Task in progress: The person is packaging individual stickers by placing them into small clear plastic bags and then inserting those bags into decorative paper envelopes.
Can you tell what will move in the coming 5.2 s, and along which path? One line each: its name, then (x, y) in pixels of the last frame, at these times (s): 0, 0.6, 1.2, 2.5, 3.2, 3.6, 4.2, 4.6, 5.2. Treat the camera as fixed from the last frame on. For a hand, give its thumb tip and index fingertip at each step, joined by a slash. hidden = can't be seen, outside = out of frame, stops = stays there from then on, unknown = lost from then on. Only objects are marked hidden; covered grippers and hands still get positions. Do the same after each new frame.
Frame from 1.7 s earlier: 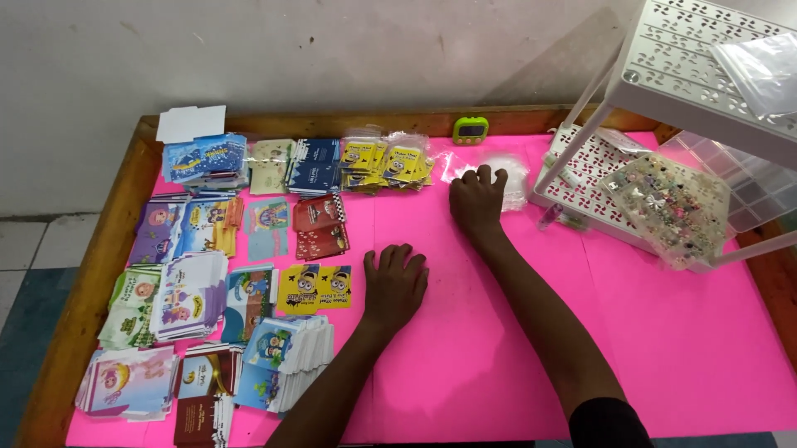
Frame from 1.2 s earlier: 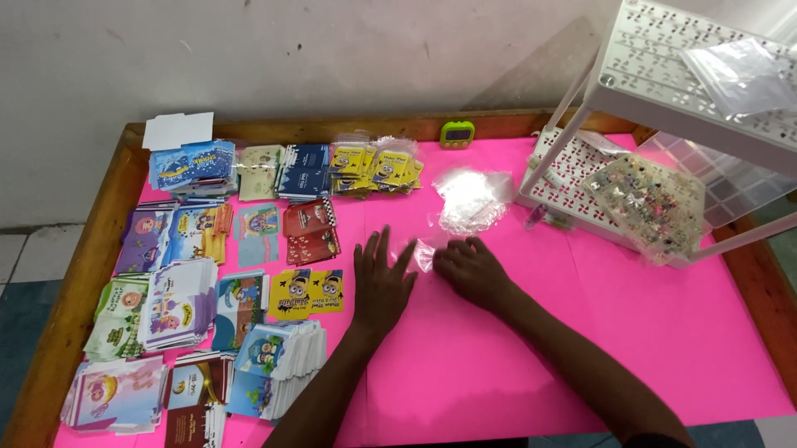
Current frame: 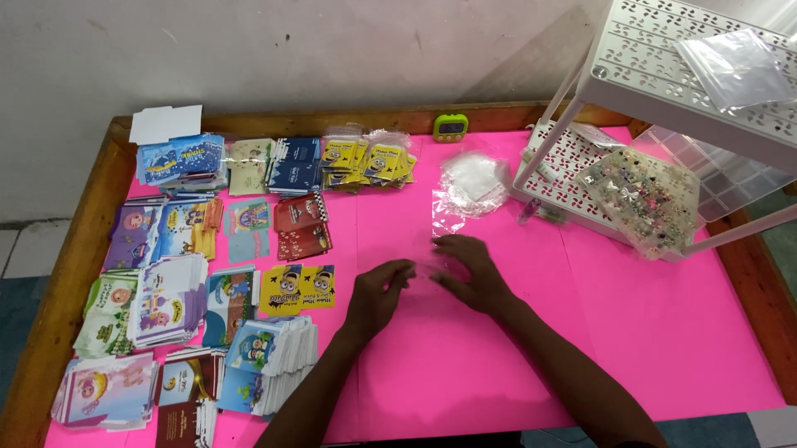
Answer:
yellow cartoon paper envelope: (298, 287) (298, 287) (298, 287) (295, 284) (417, 269) (408, 272) stops
small clear plastic bag: (422, 269) (405, 252) (405, 254) (440, 229) stops
small clear plastic bag: (447, 214) (454, 226) (460, 196) hidden hidden hidden hidden hidden hidden
small glue stick: (528, 212) (528, 212) (528, 212) (528, 212) (528, 212) (528, 212) (534, 210) (448, 252) (432, 270)
left hand: (408, 273)/(415, 268) (380, 253)/(384, 248) (386, 256)/(385, 251) (342, 278)/(322, 267) (407, 252)/(410, 237) (399, 258)/(392, 233) (404, 278)/(409, 268) stops
right hand: (431, 280)/(433, 250) (466, 228)/(460, 230) (461, 199)/(467, 189) (454, 216)/(472, 187) (432, 266)/(434, 251) (424, 272)/(424, 261) (513, 214)/(538, 212) (437, 259)/(442, 246) (429, 283)/(428, 270)

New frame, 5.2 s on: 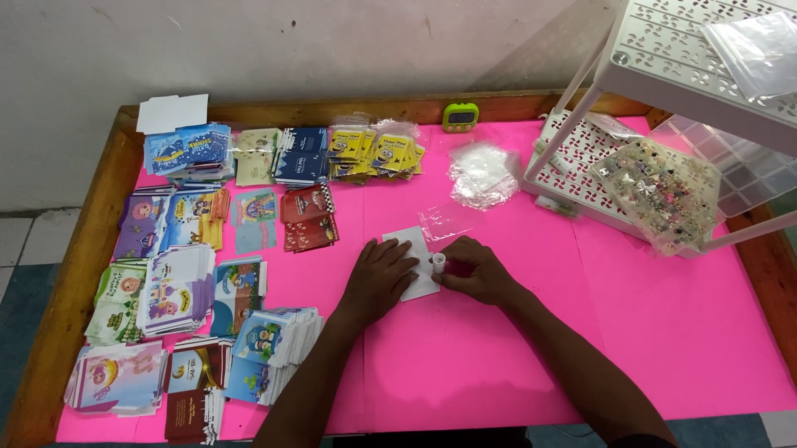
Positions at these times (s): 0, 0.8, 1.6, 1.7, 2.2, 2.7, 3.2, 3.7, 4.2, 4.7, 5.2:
yellow cartoon paper envelope: (412, 263) (410, 258) (453, 304) (453, 304) (436, 284) (422, 270) stops
small glue stick: (438, 264) (414, 291) (437, 250) (435, 252) (474, 231) (532, 196) stops
left hand: (414, 275)/(416, 263) (403, 266)/(414, 249) (453, 303)/(455, 293) (453, 303)/(455, 293) (432, 296)/(436, 281) (426, 287)/(423, 267) (425, 286)/(423, 266) (431, 287)/(427, 266) (429, 287)/(430, 267) (437, 306)/(431, 269) (423, 289)/(426, 272)
right hand: (436, 276)/(434, 263) (406, 302)/(402, 291) (432, 259)/(437, 236) (432, 261)/(434, 241) (463, 237)/(477, 226) (520, 204)/(539, 196) (508, 220)/(531, 210) (447, 273)/(453, 261) (442, 271)/(442, 268) (442, 288)/(442, 270) (443, 285)/(442, 276)

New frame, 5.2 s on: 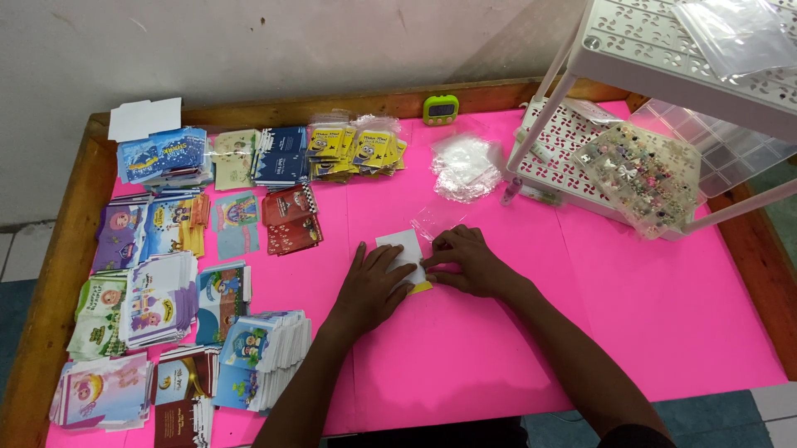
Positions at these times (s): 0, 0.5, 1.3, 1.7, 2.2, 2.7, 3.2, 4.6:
yellow cartoon paper envelope: (405, 261) (404, 261) (402, 264) (409, 275) (410, 280) (409, 281) (411, 285) (464, 219)
left hand: (409, 285)/(412, 268) (409, 284)/(413, 268) (409, 288)/(385, 242) (403, 291)/(407, 262) (406, 296)/(408, 287) (403, 292)/(400, 271) (409, 292)/(405, 271) (411, 242)/(405, 237)
right hand: (429, 280)/(428, 271) (427, 270)/(430, 267) (426, 282)/(428, 267) (426, 282)/(432, 268) (426, 289)/(425, 265) (425, 290)/(422, 270) (426, 293)/(423, 272) (471, 219)/(495, 203)

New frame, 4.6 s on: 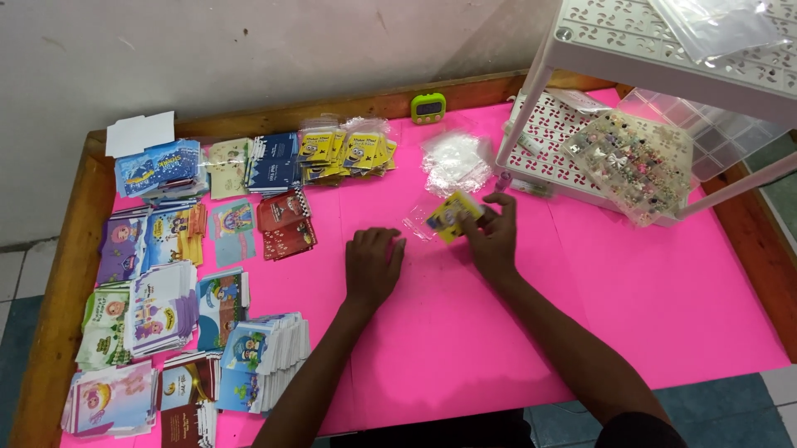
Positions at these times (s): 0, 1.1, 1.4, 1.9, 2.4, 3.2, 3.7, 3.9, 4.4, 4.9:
yellow cartoon paper envelope: (453, 215) (427, 246) (440, 234) (462, 211) (444, 226) (435, 248) (432, 249) (428, 251) (418, 257) (416, 247)
small clear plastic bag: (425, 220) (413, 249) (416, 247) (419, 256) (418, 267) (411, 273) (404, 280) (403, 279) (410, 269) (414, 251)
left hand: (403, 241)/(398, 236) (403, 241)/(398, 213) (407, 237)/(411, 236) (408, 241)/(412, 242) (414, 249)/(418, 245) (417, 251)/(420, 247) (417, 254)/(420, 246) (416, 251)/(419, 243) stops
right hand: (460, 216)/(483, 199) (430, 245)/(430, 239) (443, 228)/(443, 230) (468, 204)/(469, 208) (450, 220)/(452, 221) (440, 241)/(440, 237) (439, 242)/(437, 236) (443, 237)/(438, 234) (432, 246)/(430, 238) (435, 239)/(434, 234)

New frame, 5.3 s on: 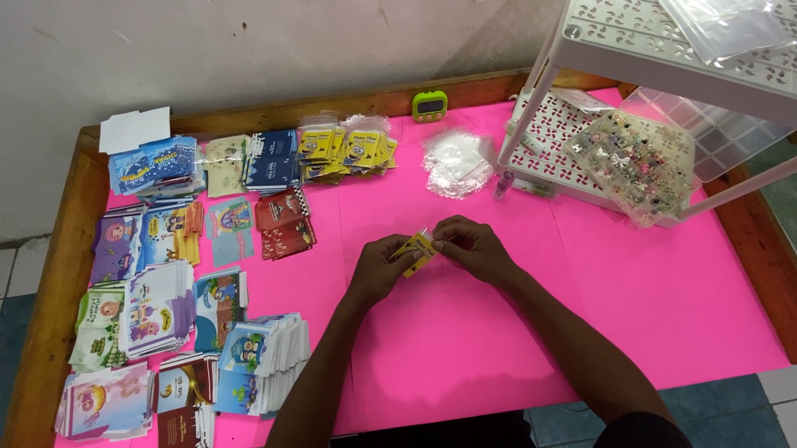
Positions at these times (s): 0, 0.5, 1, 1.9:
yellow cartoon paper envelope: (415, 254) (413, 253) (415, 247) (357, 143)
small clear plastic bag: (417, 250) (415, 251) (417, 245) (361, 134)
left hand: (418, 254)/(421, 243) (417, 252)/(420, 243) (416, 247)/(422, 241) (347, 155)/(344, 150)
right hand: (436, 244)/(433, 243) (434, 254)/(434, 239) (437, 243)/(435, 241) (437, 237)/(443, 212)

